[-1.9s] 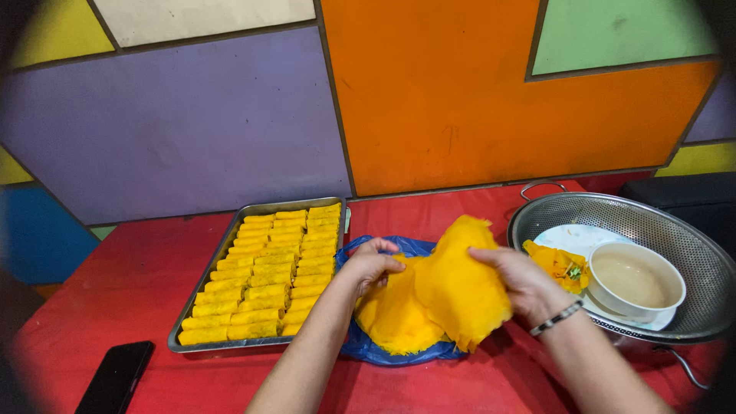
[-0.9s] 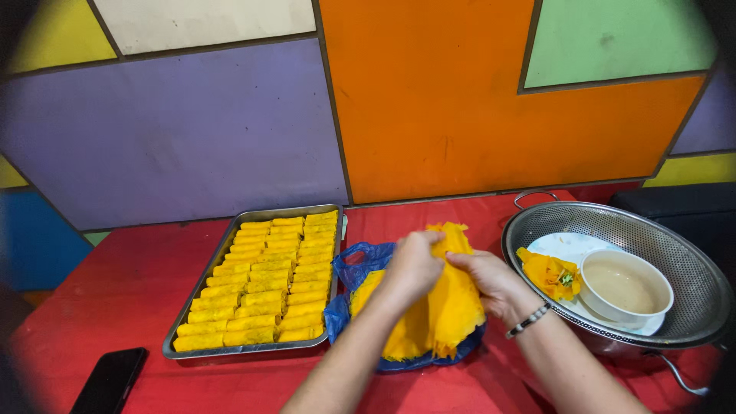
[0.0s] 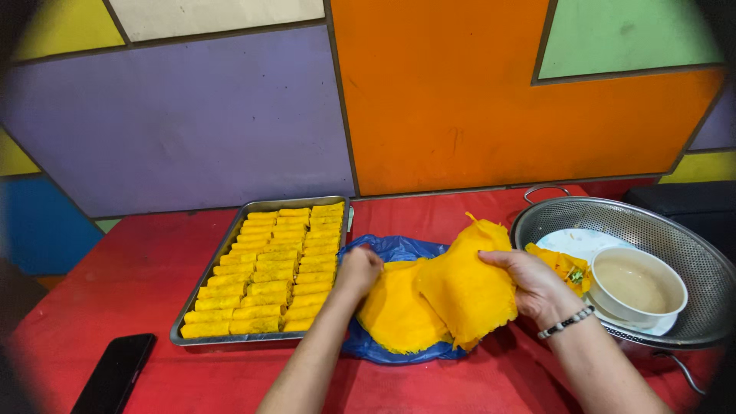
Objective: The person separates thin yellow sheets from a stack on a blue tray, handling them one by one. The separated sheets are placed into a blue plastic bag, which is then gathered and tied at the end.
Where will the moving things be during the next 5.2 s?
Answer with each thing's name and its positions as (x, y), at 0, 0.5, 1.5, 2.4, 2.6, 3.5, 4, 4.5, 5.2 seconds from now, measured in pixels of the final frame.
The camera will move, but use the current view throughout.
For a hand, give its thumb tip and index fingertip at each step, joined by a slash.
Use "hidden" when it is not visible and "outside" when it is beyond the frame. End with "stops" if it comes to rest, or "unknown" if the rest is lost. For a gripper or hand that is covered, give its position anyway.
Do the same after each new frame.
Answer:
bunch of loose yellow wrappers: (467, 285) (458, 293) (459, 286) (459, 294) (475, 277) (441, 290) (435, 278) (455, 289) (455, 289)
thin yellow wrapper: hidden hidden (394, 288) (377, 274) (381, 275) (432, 267) hidden hidden hidden
left hand: (381, 266)/(382, 265) (390, 265)/(376, 266) (388, 244)/(380, 245) (358, 245)/(363, 250) (361, 226)/(367, 231) (476, 256)/(453, 243) (476, 304)/(463, 292) (437, 275)/(441, 267) (384, 268)/(367, 264)
right hand: (480, 253)/(466, 252) (469, 263)/(453, 264) (467, 254)/(453, 252) (471, 261)/(456, 259) (483, 243)/(469, 238) (460, 236)/(437, 248) (448, 256)/(435, 273) (461, 253)/(447, 262) (467, 256)/(452, 260)

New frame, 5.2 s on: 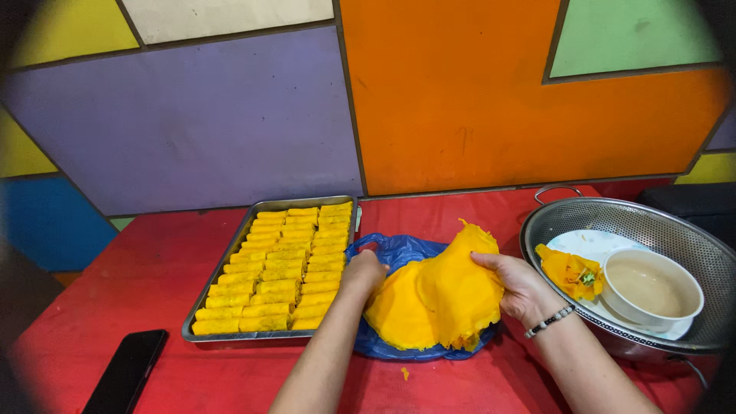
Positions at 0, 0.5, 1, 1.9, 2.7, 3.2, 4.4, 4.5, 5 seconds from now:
bunch of loose yellow wrappers: (461, 287) (460, 289) (460, 290) (456, 291) (472, 285) (477, 284) (455, 292) (458, 290) (499, 268)
thin yellow wrapper: hidden hidden hidden hidden (406, 297) (407, 296) (450, 292) hidden hidden
left hand: (390, 266)/(373, 262) (398, 275)/(390, 272) (377, 255)/(377, 249) (400, 281)/(389, 270) (419, 280)/(407, 272) (408, 252)/(399, 252) (417, 256)/(417, 234) (403, 254)/(407, 243) (384, 270)/(381, 269)
right hand: (473, 254)/(459, 258) (472, 255)/(456, 258) (471, 258)/(455, 261) (464, 260)/(450, 262) (487, 250)/(471, 251) (479, 249)/(470, 250) (456, 272)/(444, 260) (465, 272)/(452, 260) (511, 252)/(499, 233)

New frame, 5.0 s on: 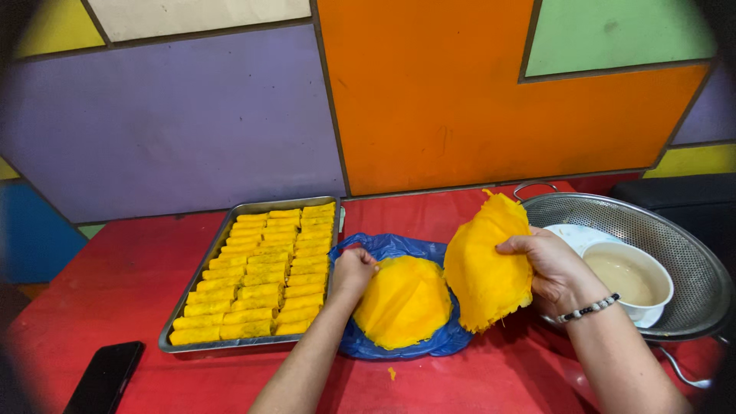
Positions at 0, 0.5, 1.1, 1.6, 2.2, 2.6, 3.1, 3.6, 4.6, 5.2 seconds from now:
bunch of loose yellow wrappers: (489, 262) (471, 276) (462, 274) (450, 280) (441, 299) (451, 287) (448, 254) (466, 268) (440, 294) (433, 298)
thin yellow wrapper: hidden (391, 286) (404, 278) (407, 278) (433, 299) hidden hidden hidden hidden hidden
thin yellow wrapper: hidden hidden hidden hidden hidden hidden (397, 268) (377, 266) (352, 273) (423, 304)
left hand: (376, 267)/(373, 266) (390, 241)/(377, 241) (432, 215)/(424, 223) (412, 226)/(404, 221) (469, 248)/(441, 227) (401, 250)/(396, 254) (376, 246)/(397, 270) (353, 234)/(359, 239) (355, 246)/(349, 223) (418, 257)/(420, 244)
right hand: (501, 246)/(489, 228) (483, 255)/(472, 241) (462, 250)/(452, 241) (449, 251)/(438, 248) (462, 225)/(437, 244) (462, 255)/(447, 256) (460, 215)/(441, 215) (478, 231)/(460, 233) (444, 258)/(427, 257) (430, 257)/(416, 251)

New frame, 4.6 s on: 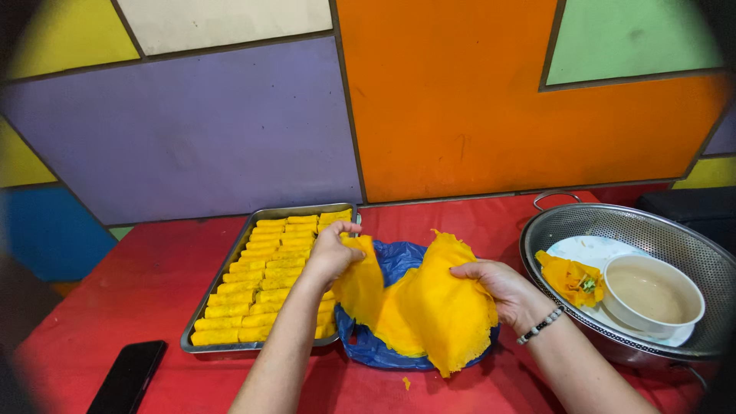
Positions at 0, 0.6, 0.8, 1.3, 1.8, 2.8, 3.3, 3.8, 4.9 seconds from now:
bunch of loose yellow wrappers: (450, 305) (442, 309) (442, 309) (448, 308) (453, 309) (471, 302) (502, 260) (480, 286) (470, 294)
flat stack of round yellow wrappers: (403, 319) (403, 319) (403, 319) (403, 319) (403, 319) (403, 319) (403, 319) (412, 307) (392, 287)
thin yellow wrapper: (361, 282) (433, 315) hidden hidden hidden hidden hidden hidden hidden
left hand: (365, 256)/(359, 232) (428, 267)/(429, 254) (449, 290)/(441, 245) (426, 273)/(429, 256) (442, 265)/(438, 255) (456, 266)/(453, 238) (392, 299)/(385, 279) (407, 273)/(404, 278) (388, 243)/(389, 240)
right hand: (454, 268)/(437, 267) (440, 268)/(426, 261) (444, 260)/(427, 260) (451, 279)/(433, 268) (451, 273)/(436, 265) (470, 271)/(449, 267) (514, 240)/(500, 230) (493, 264)/(479, 257) (482, 271)/(465, 265)

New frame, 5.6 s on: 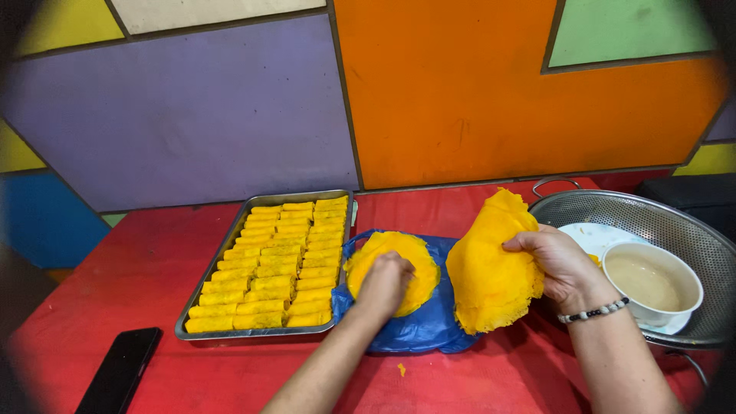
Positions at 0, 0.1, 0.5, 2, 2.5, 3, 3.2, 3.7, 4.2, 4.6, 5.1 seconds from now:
bunch of loose yellow wrappers: (496, 265) (494, 266) (492, 269) (496, 262) (488, 227) (479, 250) (503, 205) (462, 310) (463, 323) stops
flat stack of round yellow wrappers: (392, 269) (392, 269) (392, 269) (398, 274) (401, 277) (399, 278) (399, 278) (395, 278) (383, 273) (398, 258) (398, 253)
left hand: (407, 274)/(411, 267) (422, 290)/(417, 279) (428, 289)/(423, 283) (390, 265)/(375, 247) (388, 269)/(395, 249) (384, 276)/(391, 256) (385, 277)/(390, 257) (383, 268)/(392, 249) (376, 249)/(390, 223) (389, 241)/(381, 218) (365, 252)/(346, 248)
right hand: (507, 242)/(495, 228) (506, 245)/(494, 233) (504, 248)/(491, 235) (508, 243)/(495, 228) (478, 208)/(471, 208) (487, 226)/(479, 222) (505, 185)/(480, 177) (465, 360)/(433, 325) (382, 271)/(395, 228) (399, 208)/(404, 215) (400, 199)/(400, 210)

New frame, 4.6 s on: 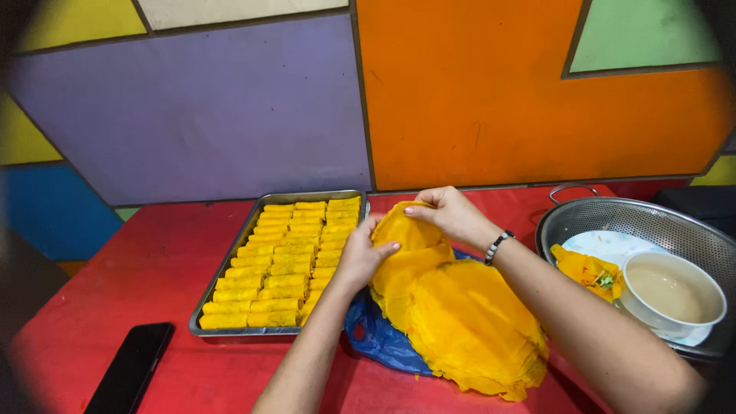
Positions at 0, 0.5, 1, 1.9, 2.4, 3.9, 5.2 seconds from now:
flat stack of round yellow wrappers: (408, 262) (407, 257) (404, 258) (390, 263) (390, 277) (392, 272) (403, 264)
thin yellow wrapper: hidden hidden hidden (375, 255) (342, 247) (454, 305) hidden
left hand: (398, 245)/(391, 221) (374, 256)/(355, 251) (374, 248)/(383, 247) (356, 249)/(365, 247) (313, 227)/(323, 222) (439, 354)/(429, 343) (375, 230)/(387, 220)
right hand: (410, 212)/(414, 219) (411, 203)/(410, 214) (422, 214)/(425, 206) (412, 240)/(411, 243) (409, 256)/(404, 257) (457, 326)/(448, 293) (434, 230)/(436, 221)

